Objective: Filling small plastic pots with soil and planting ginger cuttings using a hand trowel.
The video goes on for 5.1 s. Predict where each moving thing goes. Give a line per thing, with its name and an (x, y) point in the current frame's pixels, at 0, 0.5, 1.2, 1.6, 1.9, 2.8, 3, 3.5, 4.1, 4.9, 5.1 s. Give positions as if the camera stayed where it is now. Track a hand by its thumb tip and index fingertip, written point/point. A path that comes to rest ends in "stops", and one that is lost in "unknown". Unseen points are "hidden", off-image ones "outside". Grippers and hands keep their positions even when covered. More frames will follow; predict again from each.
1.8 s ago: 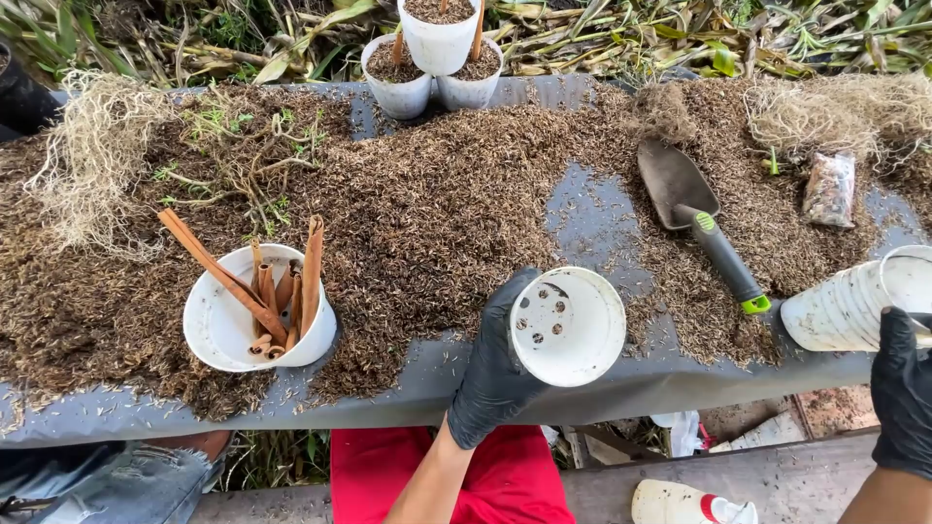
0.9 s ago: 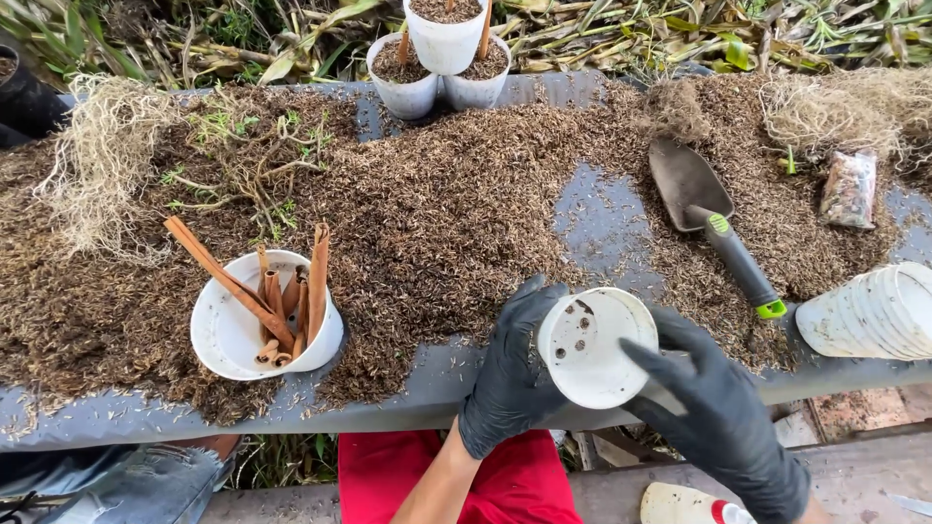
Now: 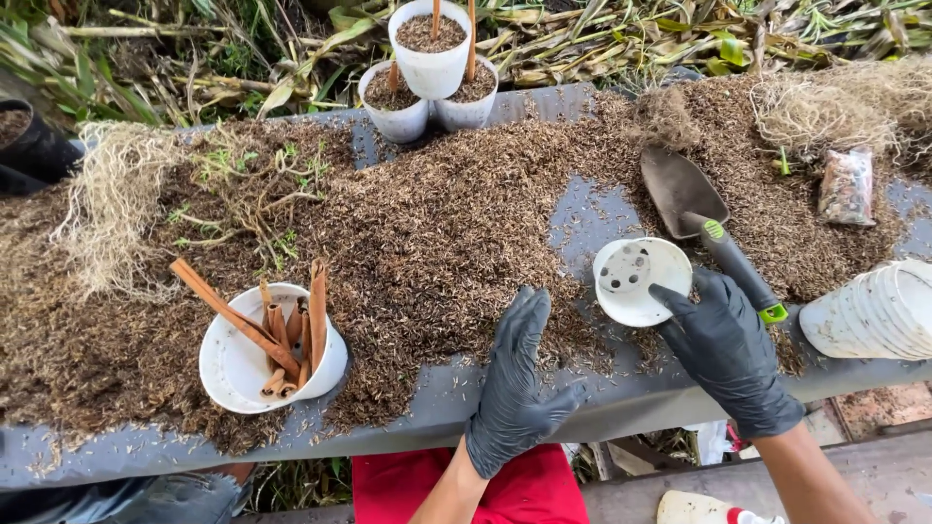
small white plastic pot with drainage holes: (641, 282) (591, 335) (584, 335) (574, 337) stops
hand trowel with grey and green handle: (709, 229) (709, 229) (717, 229) (680, 211) (657, 128) (608, 213) (608, 223) (601, 233) (630, 243) (647, 253) (647, 255)
left hand: (576, 377)/(539, 299) (583, 390)/(580, 321) (581, 378)/(565, 344) (575, 380)/(559, 340) (568, 384)/(563, 341) (572, 386)/(561, 344) (571, 388)/(560, 346) (573, 390)/(560, 343) (565, 390)/(557, 338) (575, 400)/(559, 338) (566, 390)/(556, 334)
right hand: (664, 314)/(657, 284) (627, 378)/(620, 340) (746, 266)/(762, 251) (710, 248)/(716, 219) (682, 157)/(694, 135) (640, 239)/(635, 232) (636, 242)/(629, 239) (631, 254)/(617, 236) (672, 269)/(652, 250) (688, 282)/(679, 244) (685, 285)/(681, 251)

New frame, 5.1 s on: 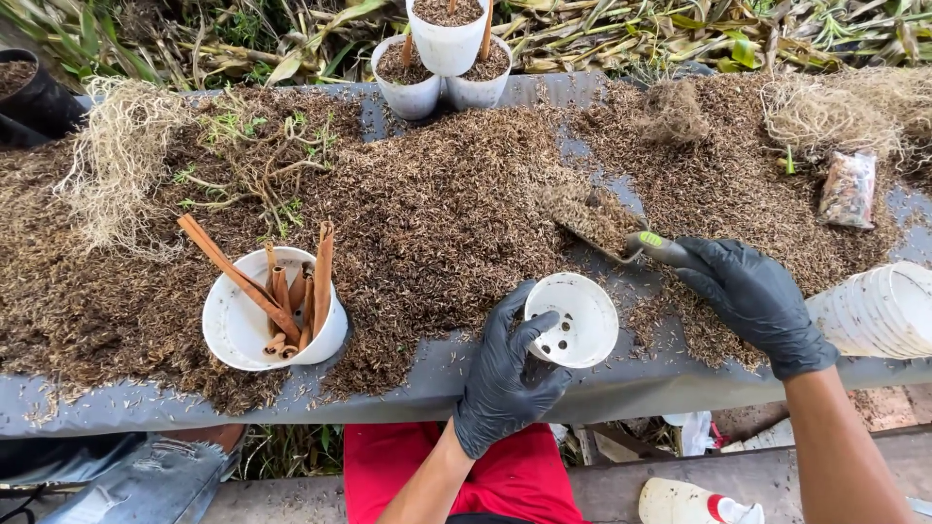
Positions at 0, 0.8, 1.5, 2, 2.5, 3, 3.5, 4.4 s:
small white plastic pot with drainage holes: (569, 322) (561, 327) (551, 327) (551, 327) (555, 324) (549, 324) (545, 321) (541, 313)
hand trowel with grey and green handle: (647, 243) (668, 250) (672, 298) (633, 304) (639, 290) (726, 256) (707, 230) (623, 252)
left hand: (559, 368)/(553, 310) (569, 376)/(519, 289) (570, 364)/(513, 294) (572, 361)/(535, 304) (573, 359)/(523, 305) (568, 360)/(519, 316) (559, 361)/(513, 309) (555, 351)/(509, 302)
right hand: (682, 275)/(681, 242) (709, 272)/(707, 245) (740, 313)/(722, 269) (714, 291)/(677, 273) (689, 279)/(746, 233) (808, 276)/(819, 231) (750, 247)/(760, 221) (660, 269)/(642, 249)

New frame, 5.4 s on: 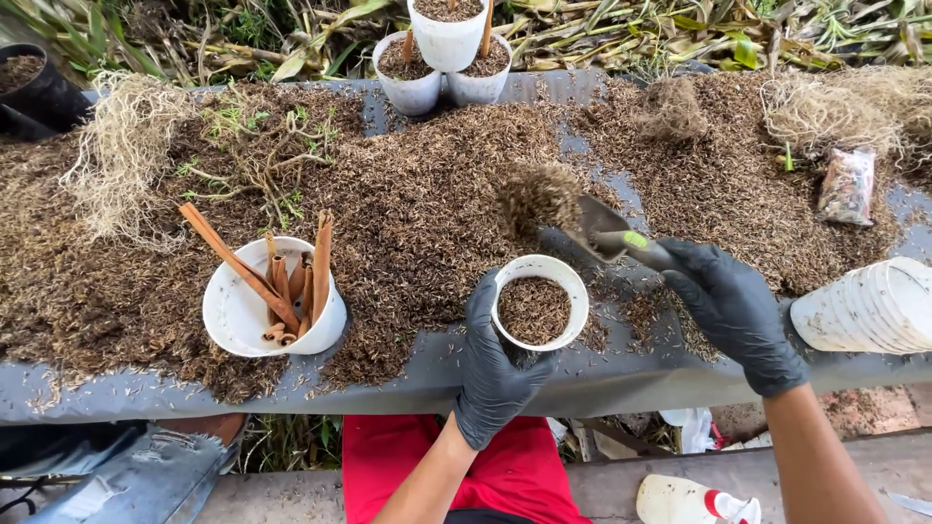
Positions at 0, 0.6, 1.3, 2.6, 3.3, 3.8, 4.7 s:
hand trowel with grey and green handle: (628, 242) (713, 265) (659, 302) (664, 197) (598, 226) (591, 232) (664, 294)
right hand: (669, 276)/(666, 243) (794, 293)/(778, 238) (747, 335)/(723, 281) (693, 222)/(719, 206) (633, 254)/(633, 237) (629, 263)/(621, 244) (741, 337)/(726, 284)

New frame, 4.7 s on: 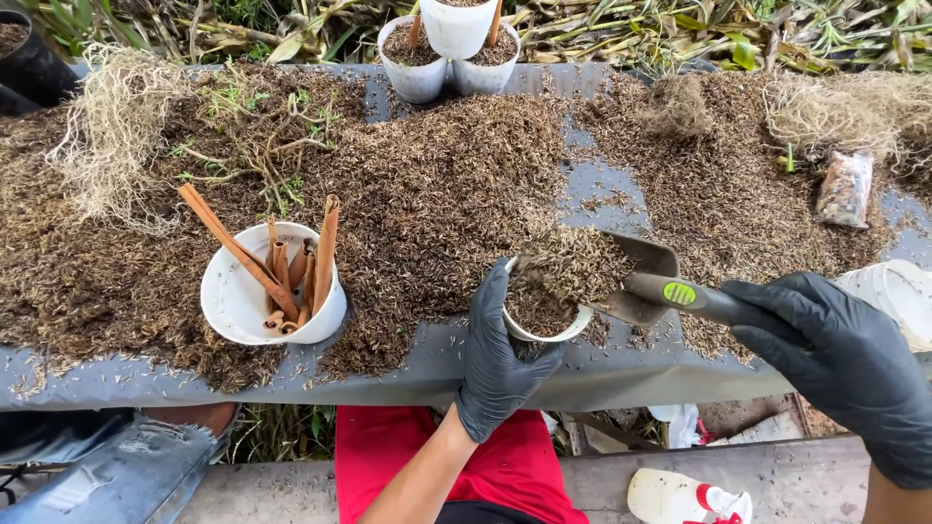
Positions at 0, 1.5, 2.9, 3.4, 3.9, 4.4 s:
hand trowel with grey and green handle: (670, 291) (703, 283) (683, 301) (671, 209) (598, 228) (676, 238)
right hand: (746, 336)/(733, 283) (776, 342)/(796, 289) (768, 355)/(771, 299) (710, 256)/(721, 221) (644, 264)/(635, 240) (733, 296)/(732, 256)

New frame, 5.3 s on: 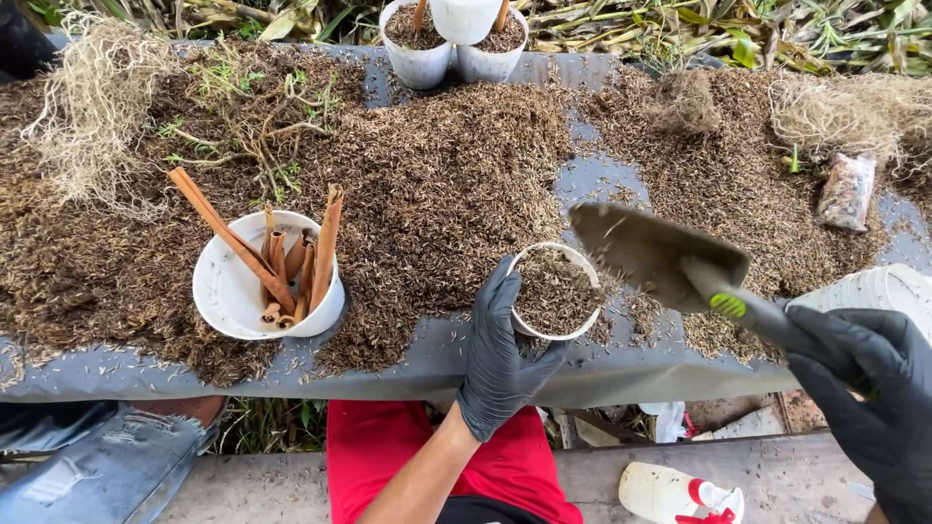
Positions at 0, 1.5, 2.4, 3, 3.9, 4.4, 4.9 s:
small white plastic pot with drainage holes: (553, 295) (566, 299) (592, 296) (598, 297) stops
hand trowel with grey and green handle: (715, 293) (721, 243) stops
left hand: (569, 336)/(516, 275) (577, 336)/(530, 276) (609, 333)/(573, 273) (616, 342)/(573, 276) (607, 332)/(579, 277) (607, 331)/(578, 275) (607, 332)/(567, 268)
right hand: (793, 363)/(809, 310) (727, 289)/(744, 265) (596, 364)/(589, 278) (583, 364)/(579, 277) (599, 371)/(592, 294) (595, 377)/(575, 294) (588, 372)/(573, 285)

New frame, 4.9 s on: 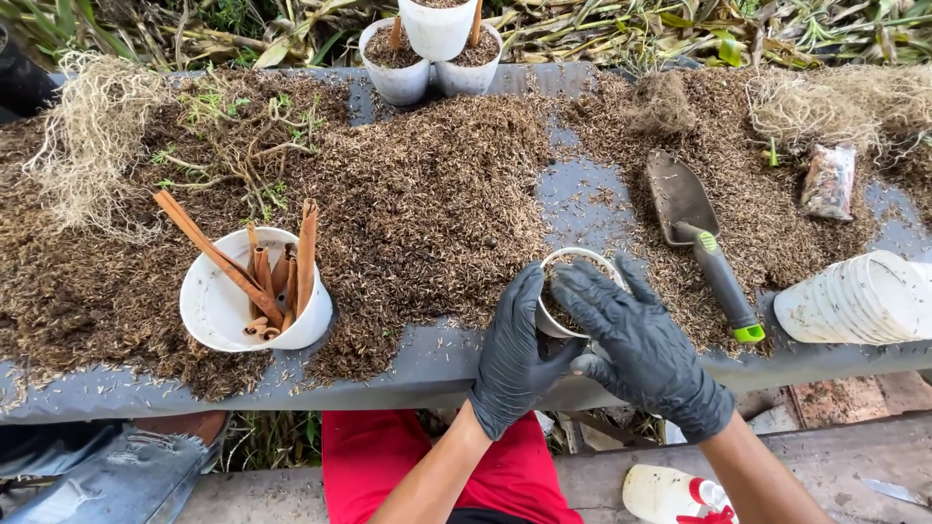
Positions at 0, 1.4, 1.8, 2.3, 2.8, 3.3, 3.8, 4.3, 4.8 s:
left hand: (587, 332)/(542, 271) (597, 339)/(538, 261) (593, 333)/(537, 261) (591, 334)/(537, 260) (593, 351)/(537, 262) (587, 343)/(533, 262) (592, 337)/(537, 261) (593, 340)/(538, 263) (586, 350)/(540, 264)
right hand: (566, 372)/(548, 288) (568, 374)/(562, 289) (558, 375)/(551, 293) (557, 381)/(546, 304) (548, 378)/(542, 281) (538, 386)/(529, 302) (562, 389)/(552, 297) (546, 371)/(559, 275) (546, 367)/(553, 270)

